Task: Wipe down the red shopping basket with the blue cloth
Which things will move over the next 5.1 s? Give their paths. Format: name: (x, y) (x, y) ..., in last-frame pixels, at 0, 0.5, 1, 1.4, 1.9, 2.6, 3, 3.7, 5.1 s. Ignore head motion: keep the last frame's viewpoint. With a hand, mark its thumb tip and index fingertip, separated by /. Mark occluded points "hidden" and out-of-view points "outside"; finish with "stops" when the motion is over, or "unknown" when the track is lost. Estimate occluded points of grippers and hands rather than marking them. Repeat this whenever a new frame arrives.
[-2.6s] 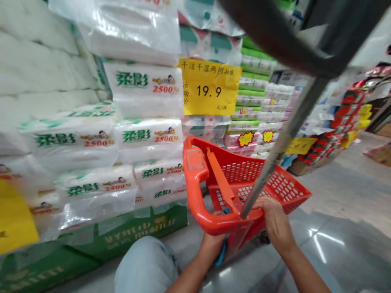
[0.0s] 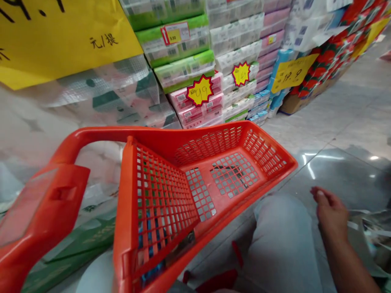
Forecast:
red shopping basket cart: hidden (199, 183) (204, 164) (200, 158) (197, 152) (186, 156) (179, 156) (173, 160) (170, 156)
blue cloth: hidden outside outside (137, 259) (163, 221) (199, 211) (198, 212) (207, 210) (235, 199)
right hand: (318, 190)/(311, 189) (230, 209)/(242, 217) (220, 209)/(235, 213) (199, 200)/(214, 195) (194, 193)/(210, 188) (214, 193)/(202, 185) (225, 188)/(211, 183) (236, 183)/(222, 177) (263, 177)/(250, 172)

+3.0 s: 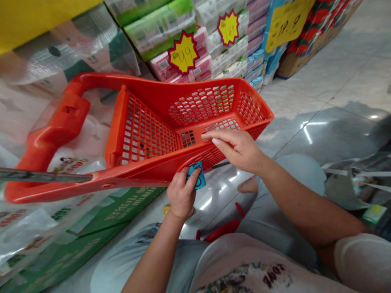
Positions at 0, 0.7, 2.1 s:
red shopping basket cart: (174, 134) (169, 139) (165, 135)
blue cloth: (196, 175) (205, 174) (230, 160)
left hand: (195, 177)/(202, 167) (200, 176)/(208, 168) (221, 166)/(231, 151)
right hand: (214, 140)/(201, 138) (225, 134)/(211, 132) (252, 128)/(240, 126)

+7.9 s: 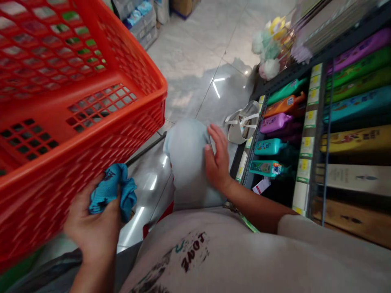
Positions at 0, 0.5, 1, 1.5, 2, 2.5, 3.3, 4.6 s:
red shopping basket cart: (67, 118) outside (78, 121) (82, 116) (81, 106) (86, 105) (83, 117) (73, 121)
blue cloth: (87, 226) (36, 287) hidden hidden hidden hidden hidden hidden

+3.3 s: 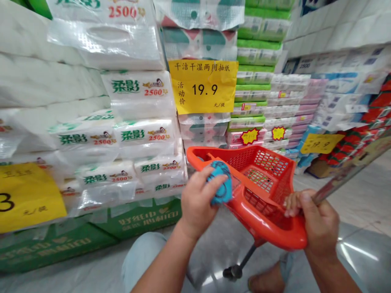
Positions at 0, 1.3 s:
blue cloth: (220, 182) (208, 177)
left hand: (211, 185)/(222, 174) (205, 184)/(210, 171)
right hand: (300, 194)/(296, 209) (322, 197)/(320, 217)

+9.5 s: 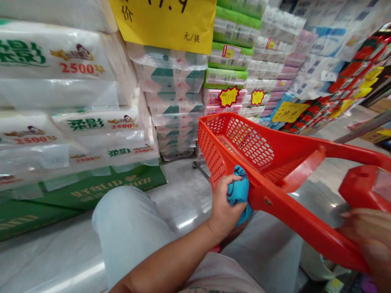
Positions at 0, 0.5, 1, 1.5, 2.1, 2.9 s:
red shopping basket cart: hidden hidden (238, 160) (235, 154) (239, 152) (237, 148)
blue cloth: (239, 190) (233, 191) (225, 185) (223, 175) (243, 189) (206, 166)
left hand: (237, 194)/(234, 179) (231, 199)/(236, 186) (224, 194)/(230, 181) (223, 184)/(228, 167) (232, 190)/(240, 182) (206, 170)/(206, 158)

